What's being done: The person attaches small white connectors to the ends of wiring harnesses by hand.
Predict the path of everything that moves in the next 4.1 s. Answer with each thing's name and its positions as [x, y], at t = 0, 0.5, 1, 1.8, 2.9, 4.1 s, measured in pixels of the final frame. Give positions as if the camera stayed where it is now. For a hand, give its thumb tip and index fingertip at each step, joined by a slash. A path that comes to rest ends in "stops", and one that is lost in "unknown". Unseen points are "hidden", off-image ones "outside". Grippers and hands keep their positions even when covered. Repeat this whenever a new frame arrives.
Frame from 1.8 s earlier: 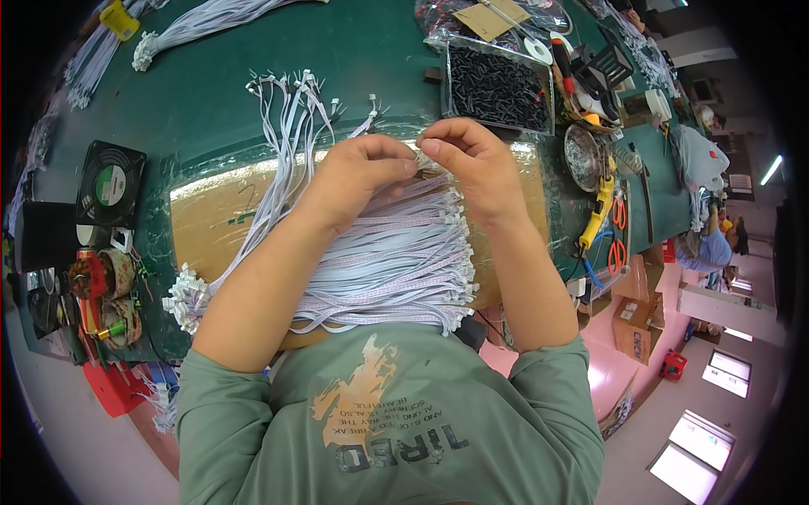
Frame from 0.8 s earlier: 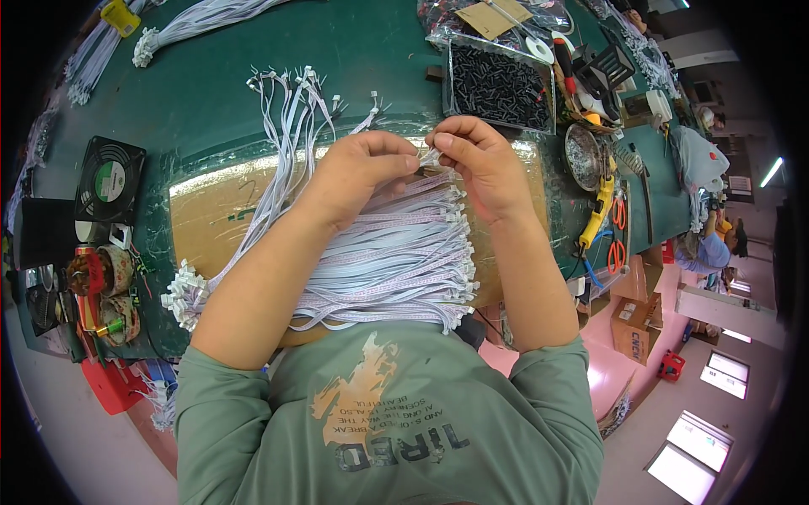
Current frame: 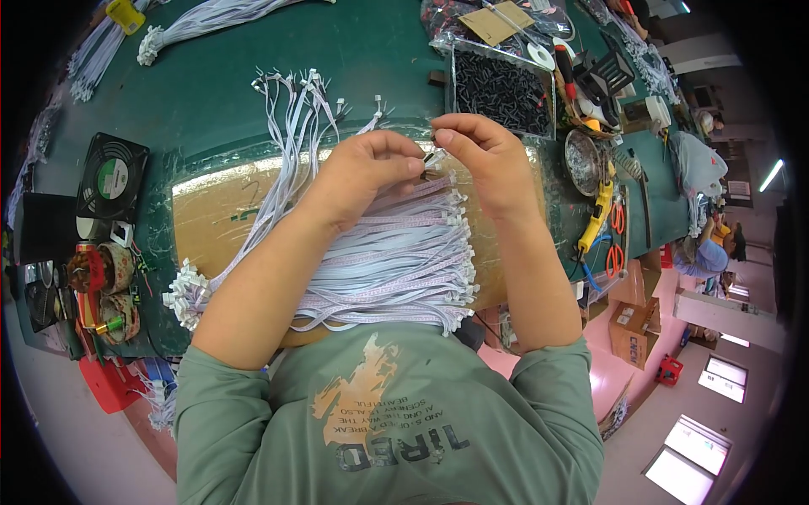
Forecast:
white ribbon cable with connector: [430, 160] [427, 160] [422, 153] [390, 142] [376, 140] hidden
white ribbon cable with connector: hidden hidden hidden hidden [424, 194] [419, 165]
small black sleeve: [434, 136] [429, 154] [424, 148] hidden hidden hidden
left hand: [417, 165]/[416, 155] [417, 165]/[417, 156] [424, 159]/[423, 147] [407, 154]/[401, 133] [420, 214]/[433, 196] [414, 169]/[413, 161]
right hand: [443, 134]/[435, 124] [439, 141]/[430, 133] [437, 147]/[431, 139] [419, 94]/[419, 89] [489, 82]/[488, 77] [454, 159]/[455, 153]

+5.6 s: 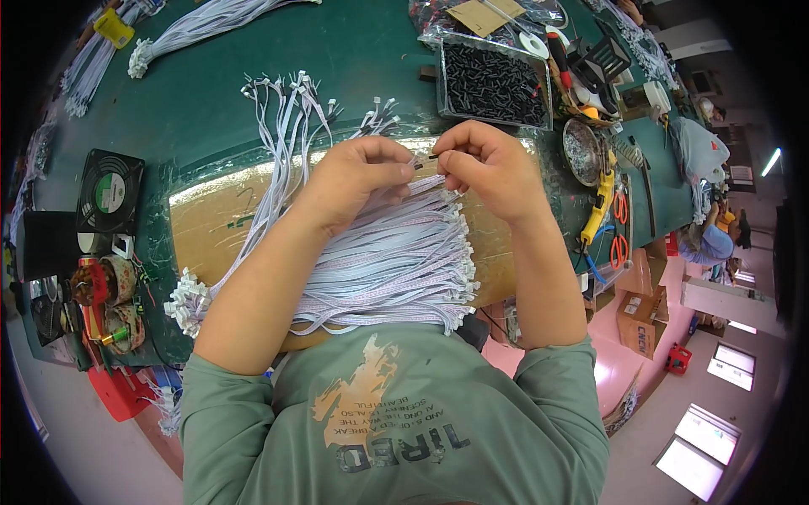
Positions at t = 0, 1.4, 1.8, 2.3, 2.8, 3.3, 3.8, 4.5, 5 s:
white ribbon cable with connector: [416, 163] [377, 127] [370, 138] hidden hidden hidden hidden hidden hidden
white ribbon cable with connector: hidden hidden hidden hidden [396, 182] [411, 150] [414, 158] stops
left hand: [408, 170]/[407, 162] [384, 149]/[383, 134] [370, 153]/[369, 138] [393, 192]/[388, 184] [389, 176]/[392, 163] [408, 158]/[410, 148] [410, 166]/[411, 155] stops
right hand: [446, 157]/[437, 150] [431, 136]/[427, 112] [467, 92]/[472, 78] [471, 86]/[473, 78] [483, 83]/[483, 76] [468, 129]/[458, 119] [450, 148]/[441, 131] stops

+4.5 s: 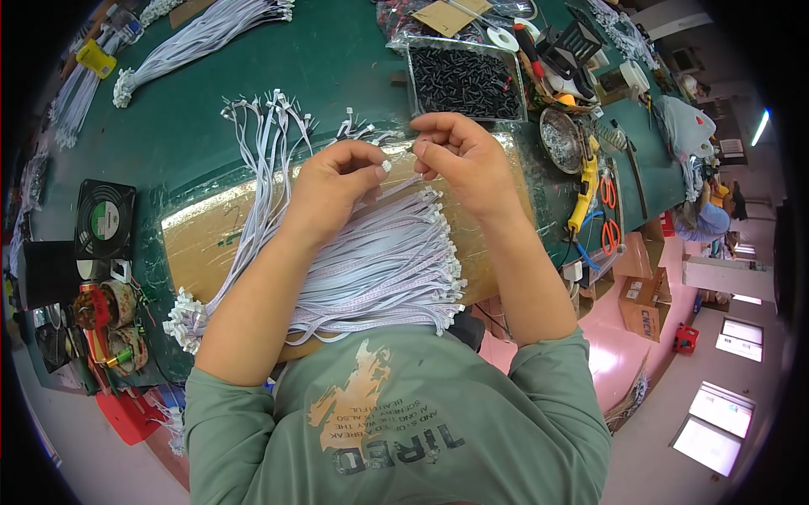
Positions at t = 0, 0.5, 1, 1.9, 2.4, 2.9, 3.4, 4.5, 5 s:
white ribbon cable with connector: [384, 167] [385, 167] [389, 163] [386, 156] [388, 162] [315, 126] hidden hidden hidden
white ribbon cable with connector: hidden hidden hidden hidden hidden [374, 197] [394, 185] [382, 155] [363, 183]
small black sleeve: [412, 148] [408, 154] [391, 160] hidden hidden hidden hidden hidden hidden
left hand: [382, 173]/[383, 162] [382, 173]/[381, 162] [382, 171]/[382, 158] [380, 169]/[378, 159] [388, 176]/[383, 159] [339, 135]/[323, 122] [379, 191]/[384, 174] [385, 166]/[386, 154] [376, 157]/[375, 150]
right hand: [421, 147]/[416, 128] [419, 148]/[411, 131] [400, 163]/[398, 141] [406, 154]/[400, 142] [399, 166]/[385, 134] [464, 140]/[460, 120] [533, 179]/[529, 163] [462, 82]/[467, 78] [421, 124]/[405, 128]

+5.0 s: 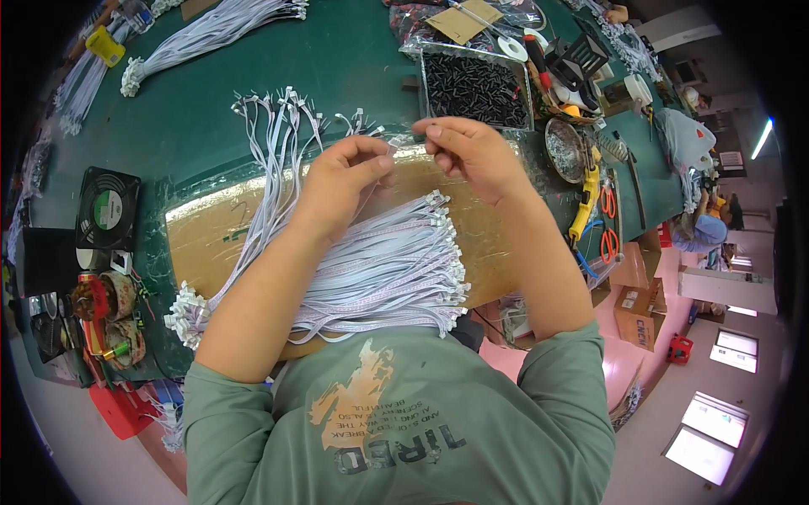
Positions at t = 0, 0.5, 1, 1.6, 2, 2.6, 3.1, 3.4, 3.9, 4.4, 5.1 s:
white ribbon cable with connector: [374, 184] [375, 185] [374, 188] [373, 192] [373, 192] [373, 191] [373, 191] [373, 191] [383, 150] [348, 142] [341, 147]
left hand: [388, 159]/[387, 152] [386, 160]/[387, 154] [388, 161]/[388, 155] [391, 166]/[392, 154] [391, 163]/[392, 155] [390, 161]/[389, 154] [388, 162]/[388, 155] [388, 162]/[387, 153] [384, 157]/[376, 138] [357, 149]/[343, 110] [402, 183]/[402, 179]
right hand: [433, 129]/[416, 132] [418, 143]/[404, 141] [418, 137]/[408, 132] [406, 158]/[401, 134] [459, 124]/[441, 114] [427, 134]/[420, 130] [415, 133]/[411, 117] [407, 145]/[400, 127] [421, 125]/[417, 102] [450, 93]/[456, 82] [469, 85]/[471, 77]

